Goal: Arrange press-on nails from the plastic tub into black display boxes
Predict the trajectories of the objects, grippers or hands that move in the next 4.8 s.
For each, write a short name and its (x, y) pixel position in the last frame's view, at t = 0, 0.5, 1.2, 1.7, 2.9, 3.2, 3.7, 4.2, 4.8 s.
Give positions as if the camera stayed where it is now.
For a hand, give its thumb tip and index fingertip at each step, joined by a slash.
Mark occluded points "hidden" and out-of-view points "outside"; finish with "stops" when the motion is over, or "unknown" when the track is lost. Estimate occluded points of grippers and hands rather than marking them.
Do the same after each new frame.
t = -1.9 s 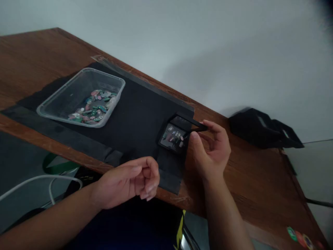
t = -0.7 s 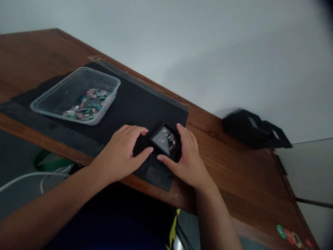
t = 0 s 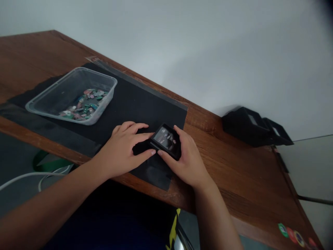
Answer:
black hinged display box: (166, 140) (167, 143) (165, 144) (166, 145) (163, 147) (163, 146) (162, 145) (163, 146) (163, 153)
left hand: (153, 149)/(155, 136) (153, 155)/(156, 140) (152, 153)/(154, 132) (156, 149)/(158, 129) (153, 153)/(162, 131) (158, 152)/(160, 130) (156, 163)/(157, 121) (156, 160)/(158, 123) (158, 156)/(155, 136)
right hand: (161, 151)/(172, 125) (159, 153)/(170, 127) (159, 157)/(169, 127) (161, 155)/(167, 130) (168, 150)/(171, 132) (165, 168)/(173, 131) (170, 165)/(171, 131) (171, 168)/(173, 130) (177, 154)/(172, 133)

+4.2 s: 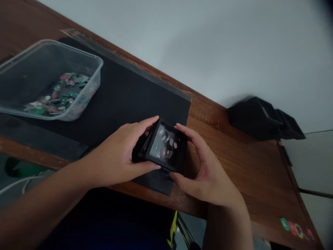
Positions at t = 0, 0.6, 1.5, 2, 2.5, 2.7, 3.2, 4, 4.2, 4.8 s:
black hinged display box: (164, 146) (164, 155) (167, 154) stops
left hand: (156, 163)/(158, 118) (158, 158)/(155, 134) (168, 162)/(173, 151) (168, 162)/(170, 160) (167, 160)/(171, 157) (167, 160)/(172, 160) (163, 160)/(167, 163) (159, 156)/(170, 163) (165, 162)/(170, 163) (169, 175)/(169, 172)
right hand: (174, 172)/(178, 126) (183, 157)/(176, 130) (183, 153)/(175, 127) (181, 154)/(172, 129) (181, 153)/(173, 130) (181, 153)/(173, 130) (180, 154)/(173, 130) stops

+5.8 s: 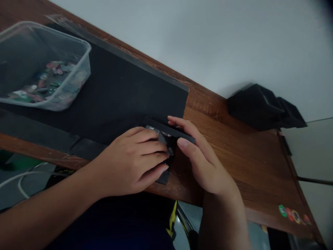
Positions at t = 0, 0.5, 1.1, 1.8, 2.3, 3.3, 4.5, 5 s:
left hand: (167, 163)/(169, 158) (165, 172)/(176, 167) (165, 151)/(167, 134) (161, 152)/(167, 139) (163, 156)/(169, 143) (163, 154)/(168, 140) (162, 149)/(168, 136) (164, 148)/(170, 137)

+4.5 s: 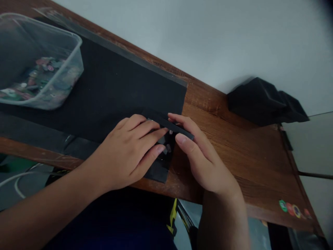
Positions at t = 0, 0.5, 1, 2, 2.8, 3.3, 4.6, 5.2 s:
black hinged display box: (163, 139) (163, 138) (162, 139) (161, 139) (163, 130) (162, 126) stops
left hand: (160, 146)/(166, 133) (162, 146)/(168, 135) (163, 147)/(167, 134) (155, 131)/(161, 128) (146, 136)/(152, 116) (149, 137)/(157, 116) stops
right hand: (176, 137)/(169, 117) (177, 136)/(170, 116) (176, 136)/(169, 116) (177, 136)/(169, 116) (188, 109)/(192, 102) (170, 126)/(175, 139) (174, 126)/(169, 120) (164, 126)/(164, 125)

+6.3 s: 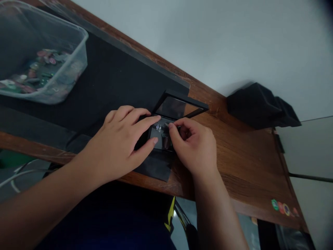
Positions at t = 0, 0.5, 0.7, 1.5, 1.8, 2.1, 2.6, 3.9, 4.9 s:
left hand: (153, 138)/(160, 118) (153, 137)/(158, 118) (153, 138)/(158, 119) (144, 127)/(157, 117) (147, 125)/(156, 118) (149, 124)/(156, 118) (152, 126)/(159, 123) (155, 128)/(158, 120) (159, 128)/(163, 123)
right hand: (172, 126)/(171, 132) (173, 123)/(173, 126) (176, 127)/(171, 123) (168, 128)/(162, 124) (169, 128)/(159, 120) (168, 130)/(159, 124) (167, 130)/(160, 126) (174, 130)/(169, 125) (187, 130)/(181, 120)

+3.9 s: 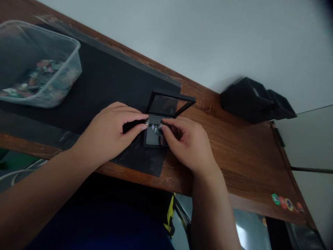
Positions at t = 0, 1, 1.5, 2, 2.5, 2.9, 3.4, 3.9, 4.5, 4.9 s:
small pink press-on nail: hidden (174, 120) (174, 122) (169, 124) stops
left hand: (146, 125)/(150, 118) (150, 126)/(155, 121) (151, 128)/(156, 122) (154, 127)/(157, 120) (156, 128)/(158, 114) (161, 147)/(165, 132) (155, 138)/(159, 137) (156, 139)/(157, 138) (156, 140)/(162, 133) (156, 139)/(163, 125)
right hand: (164, 127)/(160, 123) (178, 127)/(171, 117) (176, 125)/(171, 121) (171, 127)/(167, 124) (170, 127)/(167, 122) (174, 126)/(170, 123) (174, 125)/(171, 122) (168, 137)/(167, 135) (173, 132)/(161, 123) (172, 130)/(161, 123)

